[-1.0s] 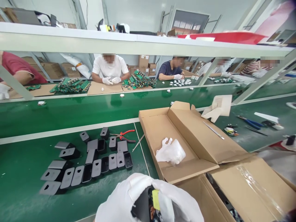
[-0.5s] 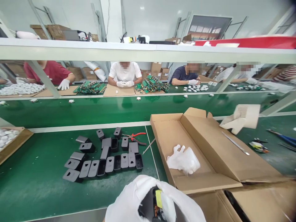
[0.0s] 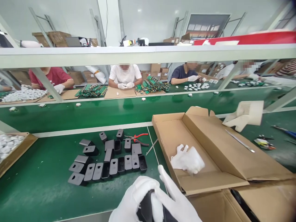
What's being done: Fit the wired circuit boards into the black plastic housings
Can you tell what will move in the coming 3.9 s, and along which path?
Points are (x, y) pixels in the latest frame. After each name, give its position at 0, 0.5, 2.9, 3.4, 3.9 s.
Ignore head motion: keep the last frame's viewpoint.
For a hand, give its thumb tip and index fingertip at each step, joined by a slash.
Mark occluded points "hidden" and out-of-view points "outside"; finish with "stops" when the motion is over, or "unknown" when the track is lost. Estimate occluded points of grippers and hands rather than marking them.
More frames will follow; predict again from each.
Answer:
black housing with circuit board: (153, 208) (150, 205) (48, 208) (131, 186) (154, 197)
left hand: (154, 212)/(156, 185) (142, 193)/(145, 180) (56, 201)/(36, 196) (138, 204)/(144, 184) (152, 199)/(150, 170)
right hand: (166, 200)/(158, 171) (155, 196)/(151, 170) unknown

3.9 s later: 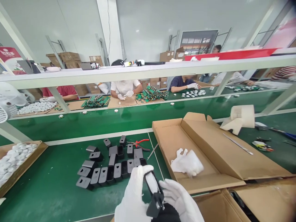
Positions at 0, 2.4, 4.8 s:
black housing with circuit board: (154, 192) (182, 116) (182, 116)
left hand: (152, 194)/(149, 167) (57, 202)/(58, 190) (217, 184)/(212, 169)
right hand: (177, 187)/(163, 182) (153, 175)/(152, 165) (190, 167)/(194, 158)

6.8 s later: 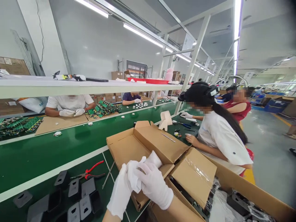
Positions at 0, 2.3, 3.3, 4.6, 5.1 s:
loose white glove: (135, 173) (119, 157) stops
red-handled pliers: (86, 175) (86, 175) (89, 173) (136, 171) (135, 172)
right hand: (139, 178)/(134, 173) outside/(102, 191) (76, 192)/(87, 183) (135, 173)/(140, 173) (98, 173)/(103, 171)

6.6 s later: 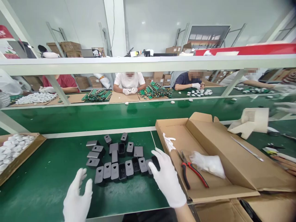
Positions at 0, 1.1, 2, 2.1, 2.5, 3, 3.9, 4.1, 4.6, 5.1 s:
black plastic housing: (124, 138) (124, 138) (124, 136) (125, 136) (146, 136) hidden hidden hidden hidden hidden
black plastic housing: (138, 152) (139, 153) (146, 165) stops
black plastic housing: (130, 148) (130, 148) (130, 148) (130, 148) (130, 148) (130, 148) (131, 152) (132, 151) (125, 140) hidden
left hand: (92, 177)/(86, 166) (120, 152)/(124, 142) (116, 137)/(119, 137) (118, 138)/(120, 137) (129, 131)/(131, 123) (125, 145)/(128, 135) (136, 152)/(133, 141) (137, 150)/(133, 149) (126, 138)/(127, 136) (125, 143)/(126, 138)
right hand: (151, 162)/(150, 151) (136, 141)/(140, 144) (125, 143)/(123, 132) (125, 143)/(124, 132) (143, 145)/(144, 137) (143, 150)/(141, 141) (151, 152)/(147, 142) (146, 145)/(145, 140) (133, 150)/(132, 136) (131, 154)/(133, 154)

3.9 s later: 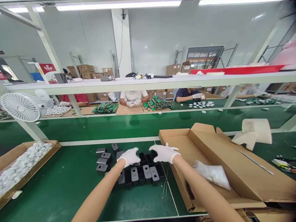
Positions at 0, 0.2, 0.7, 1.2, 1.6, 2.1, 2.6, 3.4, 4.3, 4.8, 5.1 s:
black plastic housing: (137, 159) (137, 158) (131, 147) hidden hidden hidden hidden hidden (145, 160) stops
black plastic housing: hidden hidden hidden hidden (121, 155) (129, 153) (133, 158) stops
black plastic housing: (121, 165) (121, 165) (121, 165) (121, 165) (121, 165) hidden hidden (124, 157) (127, 160) stops
black plastic housing: (154, 174) (154, 174) (154, 174) (154, 174) (154, 174) (154, 174) (154, 174) (154, 174) (154, 174) (157, 179) (158, 193)
black plastic housing: (147, 172) (147, 172) (147, 172) (147, 172) (147, 172) (147, 172) (147, 172) (147, 172) (147, 172) (151, 180) (152, 194)
left hand: (141, 159)/(138, 149) (142, 158)/(138, 157) (132, 145)/(133, 144) (132, 150)/(132, 146) (128, 149)/(125, 149) (127, 150)/(128, 150) (136, 158)/(130, 163) (125, 155)/(122, 154) (139, 190)/(141, 176) (157, 189)/(148, 172) (157, 207)/(153, 193)
right hand: (155, 159)/(151, 150) (150, 152)/(149, 148) (139, 157)/(137, 144) (137, 160)/(139, 161) (138, 153)/(138, 153) (138, 149)/(136, 146) (139, 150)/(137, 148) (143, 149)/(143, 150) (156, 183)/(150, 167) (157, 186)/(155, 170) (157, 207)/(161, 194)

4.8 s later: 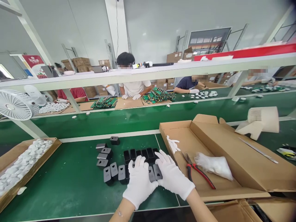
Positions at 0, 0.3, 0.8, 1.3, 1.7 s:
black plastic housing: (158, 172) (159, 186) (161, 178) (163, 163) (161, 163)
black plastic housing: (151, 174) (152, 188) (154, 181) (155, 167) (155, 167)
left hand: (158, 182)/(148, 166) (157, 200)/(154, 186) (148, 191)/(159, 184) (149, 176)/(151, 164) (112, 184)/(93, 177)
right hand: (157, 179)/(156, 163) (157, 199)/(161, 187) (169, 187)/(157, 177) (164, 176)/(158, 174) (164, 164)/(166, 154)

